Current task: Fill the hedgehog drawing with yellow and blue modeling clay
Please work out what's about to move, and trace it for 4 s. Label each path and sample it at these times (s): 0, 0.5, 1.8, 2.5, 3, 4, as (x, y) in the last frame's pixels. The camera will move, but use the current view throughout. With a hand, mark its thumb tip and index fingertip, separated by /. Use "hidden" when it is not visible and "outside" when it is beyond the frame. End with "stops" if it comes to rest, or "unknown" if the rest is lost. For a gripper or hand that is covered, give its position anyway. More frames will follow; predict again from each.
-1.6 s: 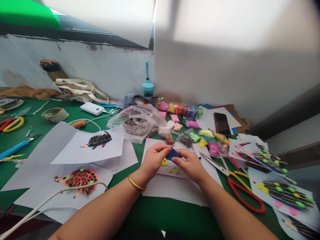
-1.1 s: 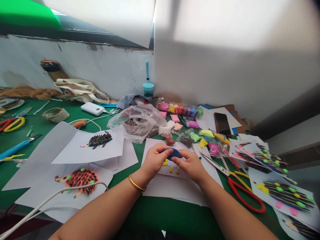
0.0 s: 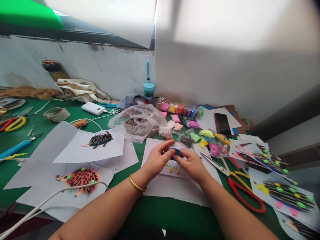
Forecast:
left hand: (175, 151)/(176, 145) (175, 152)/(175, 145) (174, 152)/(176, 149) (173, 149)/(175, 147) (175, 151)/(174, 148) (174, 151)/(173, 152)

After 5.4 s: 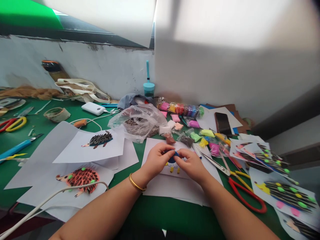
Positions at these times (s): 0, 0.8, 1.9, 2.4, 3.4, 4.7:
right hand: (174, 156)/(173, 160) (174, 156)/(172, 158) (174, 155)/(171, 155) (174, 155)/(172, 153) (174, 157)/(172, 159) (176, 153)/(175, 153)

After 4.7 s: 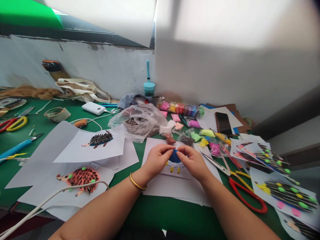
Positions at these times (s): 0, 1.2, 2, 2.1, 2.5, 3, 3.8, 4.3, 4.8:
blue modeling clay piece: (174, 156) (174, 156) (176, 154) (177, 154) (186, 149) (184, 149) (177, 158) stops
left hand: (173, 151)/(176, 149) (176, 152)/(173, 150) (176, 151)/(172, 153) (176, 151)/(174, 152) (172, 155)/(174, 154) (171, 172)/(174, 149) (177, 157)/(175, 155) (172, 151)/(173, 150) (175, 155)/(175, 149)
right hand: (177, 153)/(175, 153) (176, 152)/(175, 152) (178, 151)/(175, 149) (178, 151)/(176, 148) (186, 145)/(187, 146) (186, 144)/(185, 144) (177, 152)/(176, 153) stops

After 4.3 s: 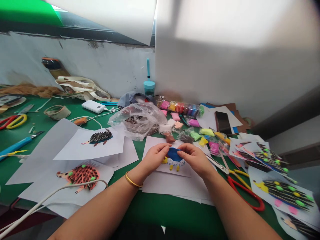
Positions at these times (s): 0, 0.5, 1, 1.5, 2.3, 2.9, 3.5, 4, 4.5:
left hand: (172, 149)/(173, 148) (174, 153)/(174, 147) (171, 149)/(173, 148) (172, 149)/(171, 152) (173, 151)/(171, 152) (173, 151)/(173, 153) (174, 151)/(171, 153) (175, 156)/(171, 147) (172, 150)/(169, 152)

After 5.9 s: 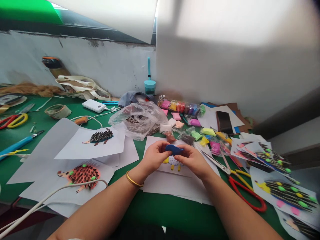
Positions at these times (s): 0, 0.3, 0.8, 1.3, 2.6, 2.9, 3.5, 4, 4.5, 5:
blue modeling clay piece: (174, 150) (174, 151) (178, 149) (176, 158) stops
left hand: (174, 153)/(171, 147) (176, 155)/(175, 152) (171, 148)/(172, 147) (163, 151)/(168, 149) (165, 155)/(169, 154) (168, 161)/(170, 154) (168, 165)/(170, 154) (169, 163)/(170, 154) (172, 163)/(170, 157) (172, 158)/(174, 151)
right hand: (174, 156)/(173, 150) (175, 152)/(173, 151) (180, 149)/(177, 148) (177, 157)/(175, 156) (178, 157)/(175, 153) (177, 156)/(174, 154) (178, 156)/(172, 155) (177, 156)/(172, 155) (177, 156)/(173, 152) (180, 156)/(178, 153)

